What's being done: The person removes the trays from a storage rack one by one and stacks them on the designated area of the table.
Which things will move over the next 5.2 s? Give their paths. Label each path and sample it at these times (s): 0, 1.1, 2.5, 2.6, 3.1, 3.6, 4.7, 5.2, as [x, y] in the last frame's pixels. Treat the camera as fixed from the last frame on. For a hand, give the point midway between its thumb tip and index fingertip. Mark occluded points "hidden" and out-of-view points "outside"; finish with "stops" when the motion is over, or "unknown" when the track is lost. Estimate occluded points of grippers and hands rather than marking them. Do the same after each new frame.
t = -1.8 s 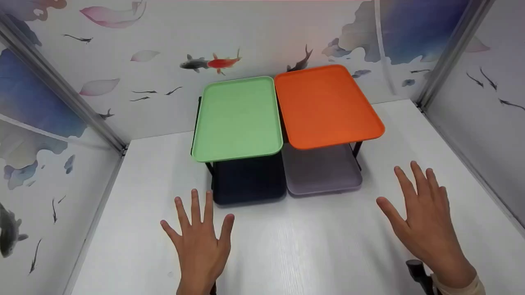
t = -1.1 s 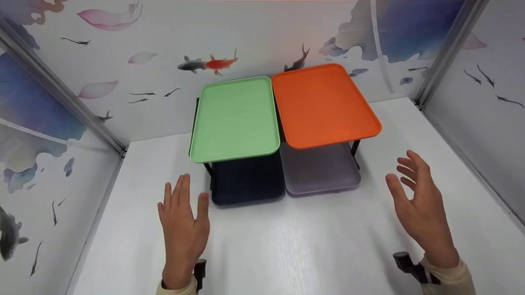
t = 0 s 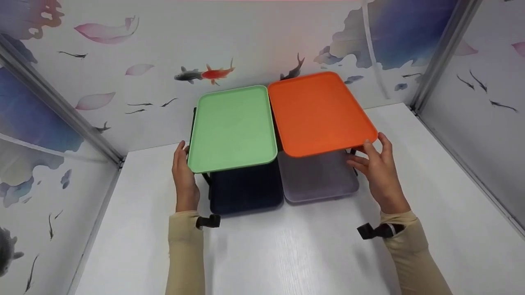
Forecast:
orange tray: [321, 113] [323, 114] [351, 139] [353, 142] [356, 155] [360, 165] [362, 173] [361, 179]
right hand: [375, 136] [370, 133] [416, 159] [417, 162] [425, 173] [431, 175] [436, 178] [438, 179]

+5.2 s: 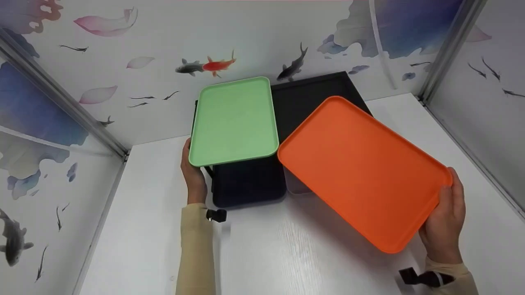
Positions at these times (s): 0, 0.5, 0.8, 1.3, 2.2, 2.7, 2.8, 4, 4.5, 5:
orange tray: [364, 172] [362, 175] [360, 178] [356, 183] [352, 189] [349, 193] [349, 194] [345, 201] [343, 204] [340, 208]
right hand: [444, 171] [444, 172] [442, 173] [439, 173] [433, 174] [430, 174] [429, 175] [425, 178] [423, 179] [418, 180]

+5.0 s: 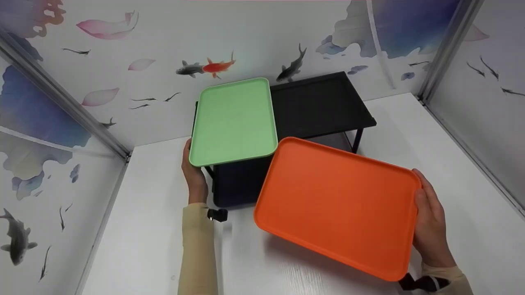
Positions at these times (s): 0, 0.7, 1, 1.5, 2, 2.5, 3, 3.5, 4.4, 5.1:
orange tray: [339, 207] [334, 213] [332, 215] [327, 219] [324, 223] [321, 227] [316, 234] [311, 239] [310, 243] [309, 247]
right hand: [417, 178] [411, 180] [409, 181] [401, 182] [397, 184] [391, 186] [383, 189] [375, 192] [369, 195] [364, 198]

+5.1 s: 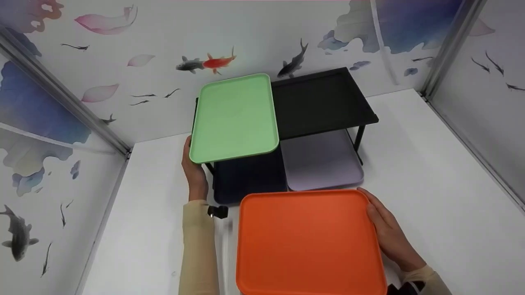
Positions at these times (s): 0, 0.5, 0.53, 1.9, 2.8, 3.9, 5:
right hand: [366, 196] [362, 197] [362, 197] [356, 200] [361, 200] [360, 205] [362, 207]

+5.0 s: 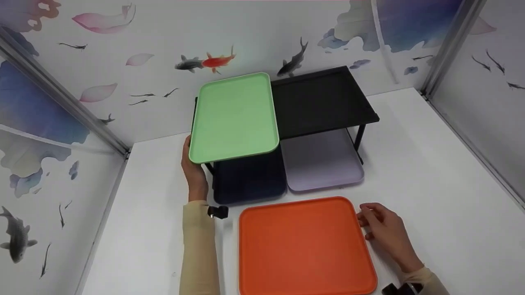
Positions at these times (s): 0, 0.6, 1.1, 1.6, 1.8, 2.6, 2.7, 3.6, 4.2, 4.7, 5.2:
light green tray: [235, 116] [235, 116] [235, 116] [235, 116] [235, 116] [235, 117] [236, 117] [252, 116] [272, 113] [296, 115] [319, 122]
right hand: [363, 206] [361, 180] [326, 149] [296, 134] [286, 132] [273, 132] [275, 132] [302, 129] [329, 129] [356, 135] [382, 142]

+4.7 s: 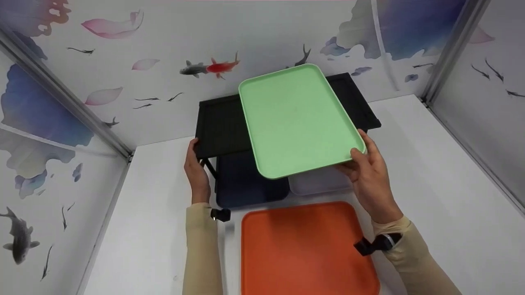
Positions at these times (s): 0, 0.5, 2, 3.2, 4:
light green tray: [299, 120] [321, 127] [347, 143] [346, 154] [342, 164]
right hand: [358, 140] [384, 148] [421, 159] stops

